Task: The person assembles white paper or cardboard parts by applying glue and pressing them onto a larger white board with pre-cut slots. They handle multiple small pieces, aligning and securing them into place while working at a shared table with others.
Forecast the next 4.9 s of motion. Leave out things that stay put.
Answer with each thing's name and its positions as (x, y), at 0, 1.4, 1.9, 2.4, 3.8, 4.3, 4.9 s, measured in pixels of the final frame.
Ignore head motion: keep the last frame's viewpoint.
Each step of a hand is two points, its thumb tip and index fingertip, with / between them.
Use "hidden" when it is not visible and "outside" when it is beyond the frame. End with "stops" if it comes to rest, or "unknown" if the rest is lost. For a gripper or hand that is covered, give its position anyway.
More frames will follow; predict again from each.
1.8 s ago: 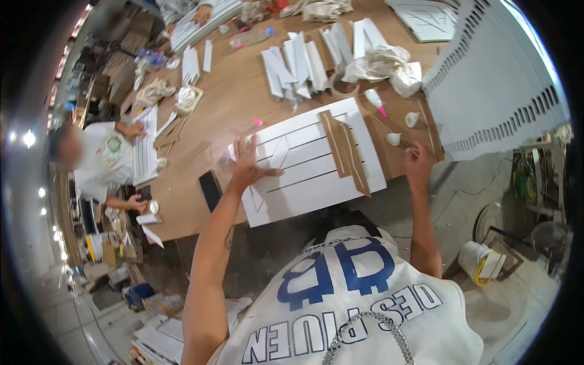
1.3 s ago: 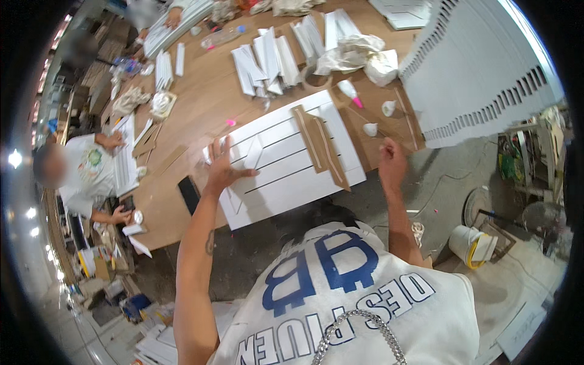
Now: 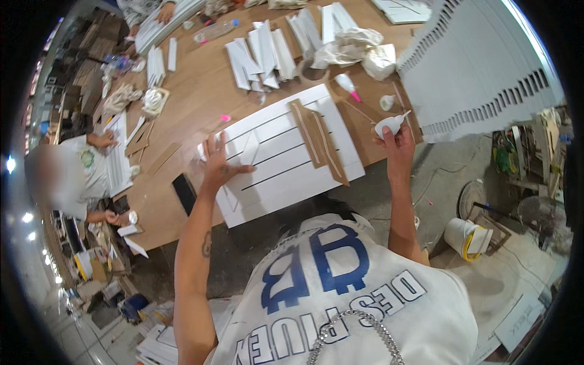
small white glue bottle: (389, 126) (262, 143) (263, 149) (294, 182) (330, 169) (361, 115) (361, 116)
right hand: (386, 127)/(387, 122) (269, 148)/(279, 148) (272, 154)/(282, 154) (301, 189)/(308, 184) (344, 171)/(347, 173) (362, 122)/(369, 120) (374, 129)/(378, 125)

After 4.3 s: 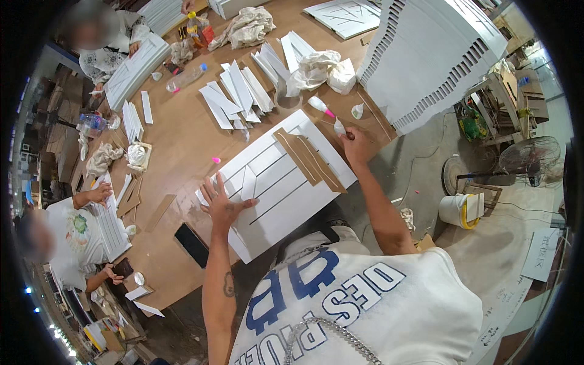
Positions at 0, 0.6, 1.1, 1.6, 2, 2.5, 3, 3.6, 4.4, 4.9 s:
straight white strip with brown backing: (297, 158) (297, 158) (297, 158) (294, 148) (291, 149) (291, 168) (290, 171) (271, 179) stops
right hand: (340, 135)/(346, 132) (352, 139)/(354, 134) (324, 155)/(328, 149) (295, 156)/(304, 148) (291, 155)/(304, 144) (283, 163)/(290, 159) (299, 163)/(286, 165) (281, 195)/(281, 176) (281, 197)/(279, 186) (281, 196)/(279, 185)

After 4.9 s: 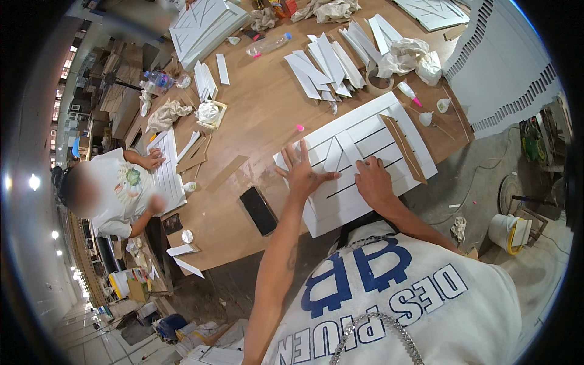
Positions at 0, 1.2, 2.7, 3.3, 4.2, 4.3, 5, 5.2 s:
left hand: (341, 179)/(298, 143) (341, 179)/(299, 142) (346, 143)/(305, 132) (349, 138)/(306, 128) (349, 138)/(306, 129) (349, 138)/(306, 129) (348, 139)/(306, 129) (347, 140)/(310, 133)
right hand: (359, 175)/(360, 164) (358, 176)/(358, 164) (359, 174)/(359, 162) (381, 192)/(397, 207) (380, 190)/(385, 187) stops

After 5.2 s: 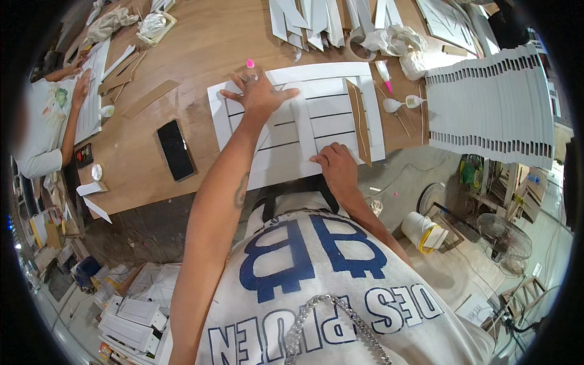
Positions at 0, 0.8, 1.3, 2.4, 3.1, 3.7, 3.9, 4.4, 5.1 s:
straight white strip with brown backing: (304, 122) (304, 123) (306, 122) (299, 116) (290, 122) (283, 118) (288, 116) (300, 111) (300, 111)
left hand: (298, 93)/(258, 73) (300, 94)/(253, 69) (303, 94)/(259, 70) (308, 135)/(295, 91) (304, 148)/(289, 93) (292, 143)/(280, 94) (293, 143)/(281, 95) (324, 107)/(317, 100) (427, 196)/(445, 179)
right hand: (316, 160)/(320, 159) (315, 162)/(317, 150) (308, 184)/(312, 156) (320, 178)/(310, 152) (364, 146)/(368, 146) (324, 115)/(317, 121) (335, 118)/(328, 125) (376, 109)/(356, 114) (473, 165)/(360, 110)

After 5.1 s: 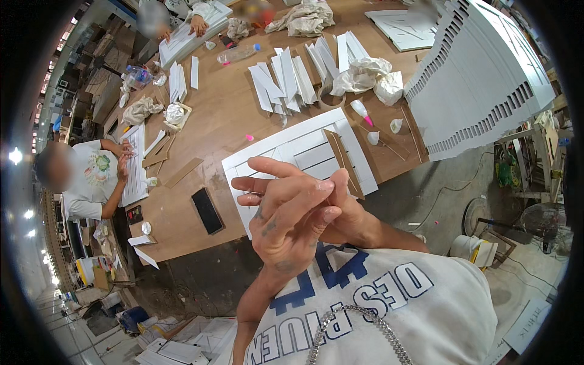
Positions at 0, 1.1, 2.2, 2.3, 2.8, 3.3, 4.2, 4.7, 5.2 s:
left hand: (335, 205)/(325, 185) (312, 207)/(301, 192) (319, 204)/(304, 190) (306, 180)/(286, 172) (297, 154)/(276, 154) (295, 152)/(277, 152) (258, 162)/(246, 160) (235, 170)/(229, 173) (231, 172)/(231, 176)
right hand: (350, 163)/(251, 162) (297, 148)/(294, 129) (286, 153)/(285, 127) (282, 147)/(284, 129) (288, 130)/(293, 131) (286, 131)/(286, 126) (279, 155)/(288, 126) (279, 154)/(285, 125) (276, 152)/(283, 126)

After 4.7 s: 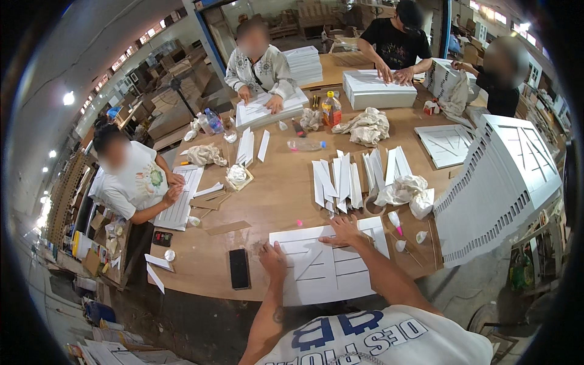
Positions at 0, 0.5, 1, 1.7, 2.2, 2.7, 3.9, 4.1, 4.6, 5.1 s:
left hand: (277, 243)/(270, 244) (273, 243)/(270, 247) (271, 244)/(271, 248) (271, 244)/(273, 250) (287, 285)/(274, 278) (324, 243)/(311, 223) (322, 244)/(312, 226) stops
right hand: (320, 242)/(330, 219) (317, 240)/(328, 220) (319, 239)/(331, 220) (324, 237)/(334, 219) (323, 241)/(336, 221) (330, 231)/(334, 218) (319, 242)/(335, 223) stops

